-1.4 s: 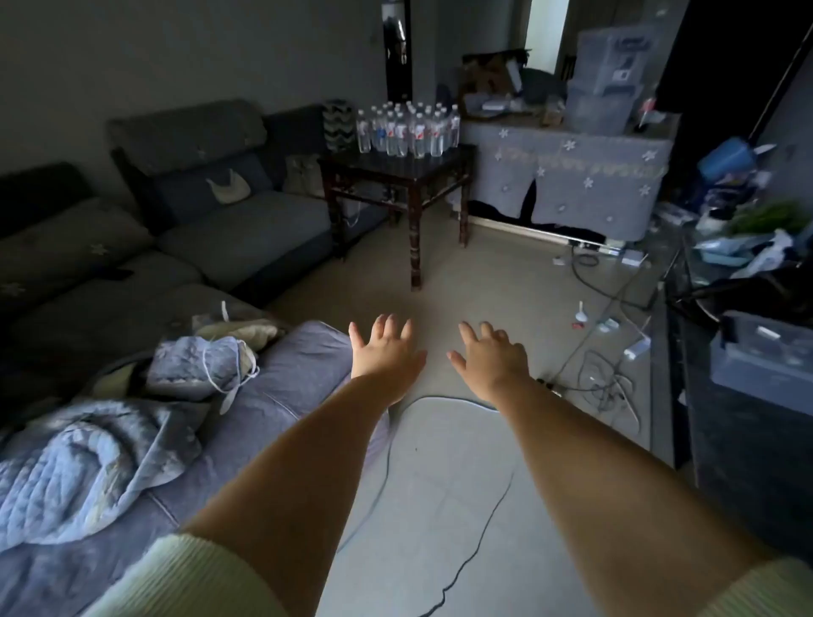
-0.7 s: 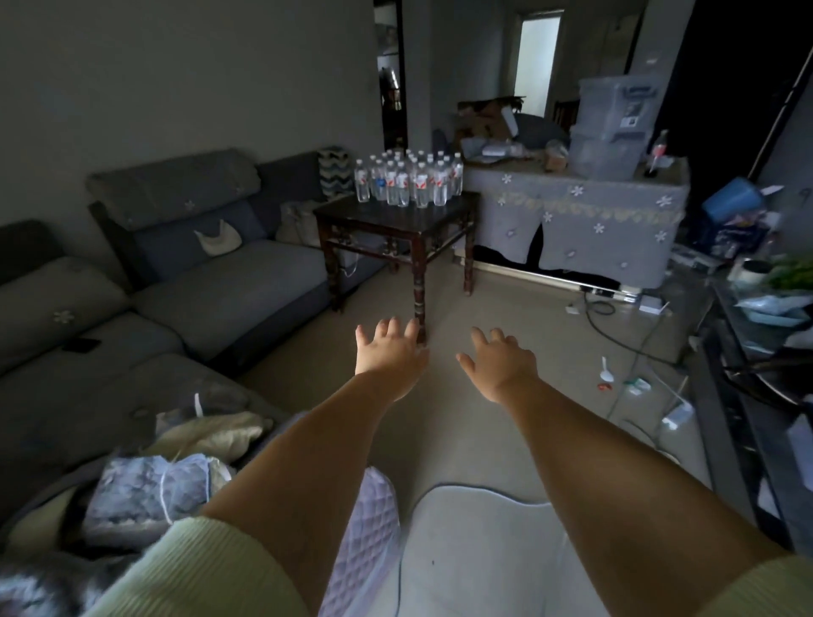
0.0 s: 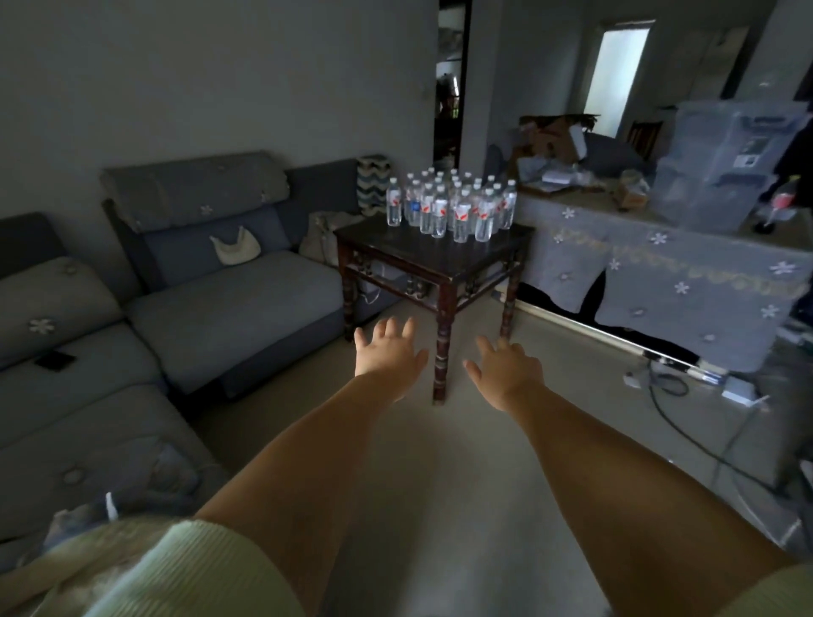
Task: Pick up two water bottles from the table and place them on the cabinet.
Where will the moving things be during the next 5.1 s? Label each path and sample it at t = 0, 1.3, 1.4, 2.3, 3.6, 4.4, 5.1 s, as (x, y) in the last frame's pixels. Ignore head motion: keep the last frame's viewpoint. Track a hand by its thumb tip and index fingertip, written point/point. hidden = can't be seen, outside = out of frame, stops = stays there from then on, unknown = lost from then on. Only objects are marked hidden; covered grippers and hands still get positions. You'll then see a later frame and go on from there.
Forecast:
clear water bottle with red label: (427, 210) (427, 210) (427, 210) (427, 210) (428, 219) (486, 224) (500, 295)
clear water bottle with red label: (440, 214) (440, 214) (440, 214) (440, 214) (445, 224) (490, 246) (465, 322)
left hand: (423, 346)/(409, 312) (379, 218)/(371, 208) (385, 212)/(377, 203) (424, 213)/(423, 206) (428, 224)/(431, 217) (479, 235)/(483, 226) (485, 300)/(507, 303)
right hand: (466, 357)/(481, 336) (413, 228)/(423, 221) (419, 222)/(429, 216) (429, 219)/(446, 218) (437, 227)/(449, 225) (485, 248)/(495, 248) (472, 320)/(469, 330)

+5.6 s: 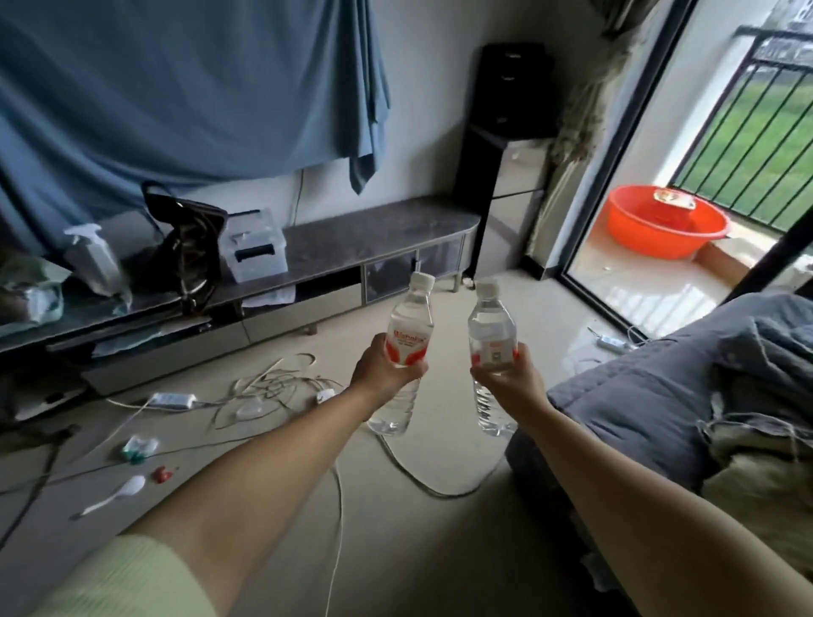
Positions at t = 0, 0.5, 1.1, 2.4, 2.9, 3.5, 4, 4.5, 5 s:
clear water bottle with red label: (406, 349) (442, 278) (444, 211) (454, 163) (436, 171) (434, 179) stops
clear water bottle with red label: (493, 356) (504, 277) (490, 213) (480, 158) (457, 172) (447, 184) stops
left hand: (428, 361)/(405, 345) (460, 287)/(445, 282) (456, 218)/(445, 212) (463, 166)/(453, 166) (445, 174)/(437, 173) (443, 180)/(430, 178) (441, 185)/(422, 183) (444, 151)/(436, 153) (436, 125)/(429, 124)
right hand: (471, 370)/(486, 358) (490, 282)/(502, 276) (478, 217)/(490, 214) (473, 160)/(480, 159) (451, 174)/(456, 176) (441, 190)/(446, 186) (446, 189)/(452, 180) (453, 156)/(455, 156) (445, 131)/(442, 134)

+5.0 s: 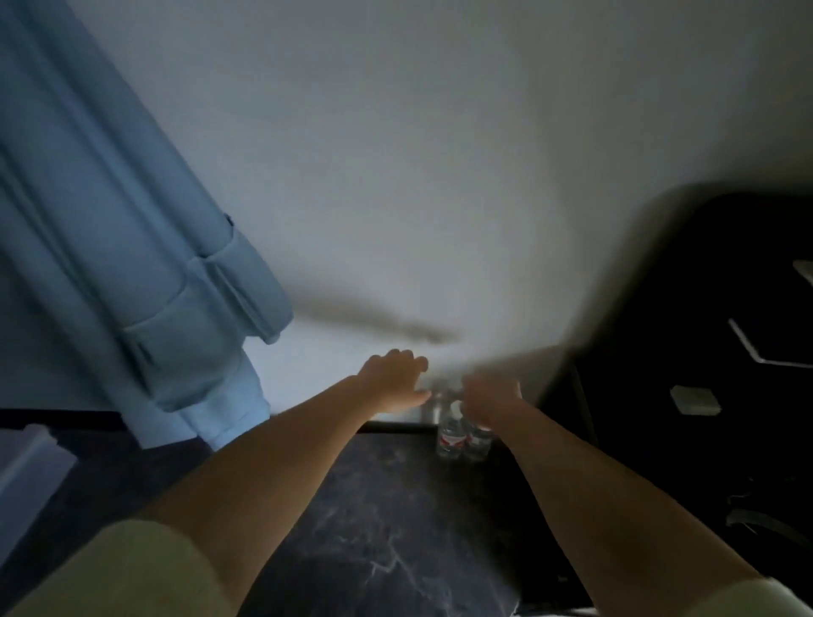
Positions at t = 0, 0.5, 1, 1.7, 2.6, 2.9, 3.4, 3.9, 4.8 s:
left hand: (428, 389)/(424, 364) (247, 454)/(225, 436) outside unknown
right hand: (465, 396)/(468, 385) (296, 433)/(290, 407) outside unknown

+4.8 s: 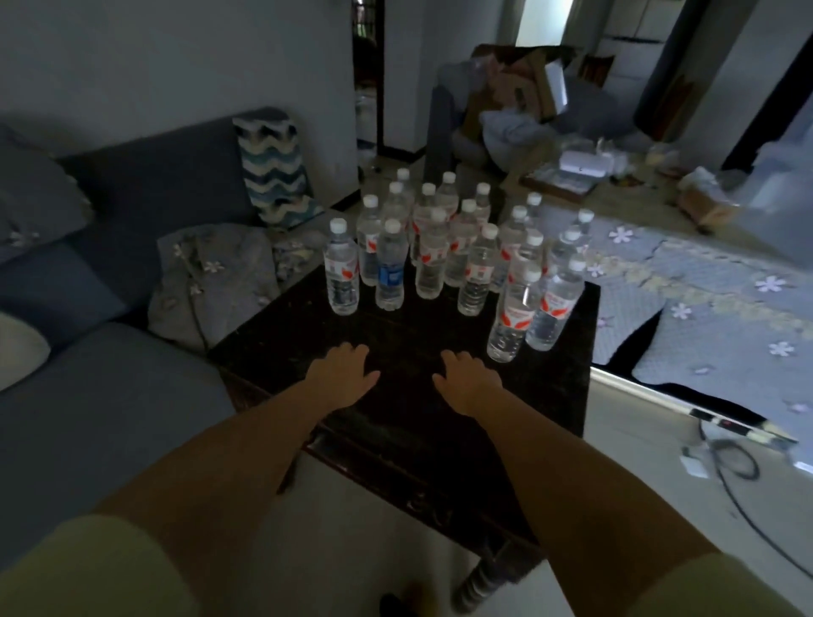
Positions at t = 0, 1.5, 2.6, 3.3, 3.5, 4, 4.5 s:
clear water bottle with red label: (342, 268) (360, 267) (444, 326) (769, 530) outside hidden hidden
clear water bottle with blue label: (390, 267) (397, 273) (504, 354) outside outside hidden hidden
left hand: (378, 370)/(363, 352) (374, 278)/(349, 268) (459, 340)/(443, 318) (799, 577)/(767, 508) outside unknown
right hand: (433, 374)/(445, 352) (381, 285)/(399, 271) (482, 359)/(511, 352) outside outside unknown

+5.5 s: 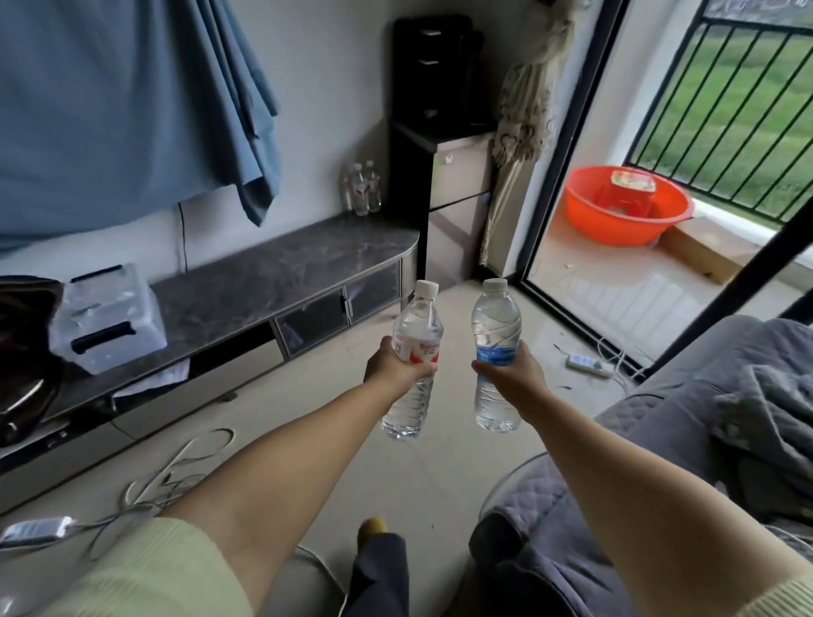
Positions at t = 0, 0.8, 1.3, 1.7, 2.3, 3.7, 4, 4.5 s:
clear water bottle with red label: (413, 359) (391, 203) (390, 173) (369, 164) (344, 176) (347, 166) stops
clear water bottle with blue label: (497, 355) (447, 218) (435, 181) (408, 175) (391, 184) (384, 194) stops
left hand: (437, 365)/(410, 346) (408, 218)/(398, 208) (402, 185)/(386, 184) (381, 174)/(366, 176) (353, 187)/(341, 186) (350, 152)/(336, 149) (355, 133)/(348, 128) (347, 130)/(338, 126)
right hand: (474, 364)/(491, 349) (432, 221)/(442, 214) (423, 183)/(432, 180) (399, 177)/(405, 175) (382, 190)/(386, 188) (383, 159)/(393, 154) (379, 141)/(382, 140) (364, 136)/(362, 135)

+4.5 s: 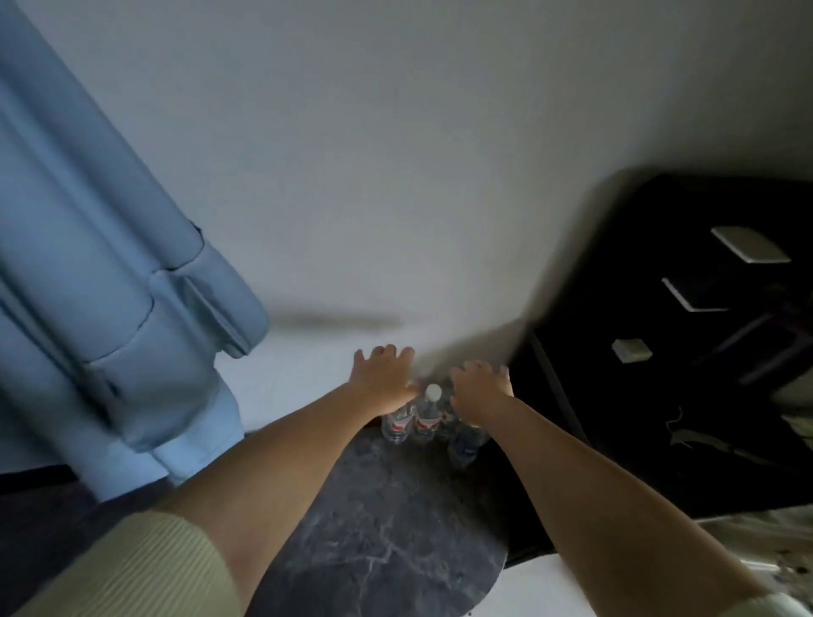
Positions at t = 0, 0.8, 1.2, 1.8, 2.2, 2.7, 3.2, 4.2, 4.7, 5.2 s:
left hand: (418, 382)/(408, 351) outside unknown
right hand: (456, 395)/(456, 376) (268, 565)/(235, 537) outside unknown

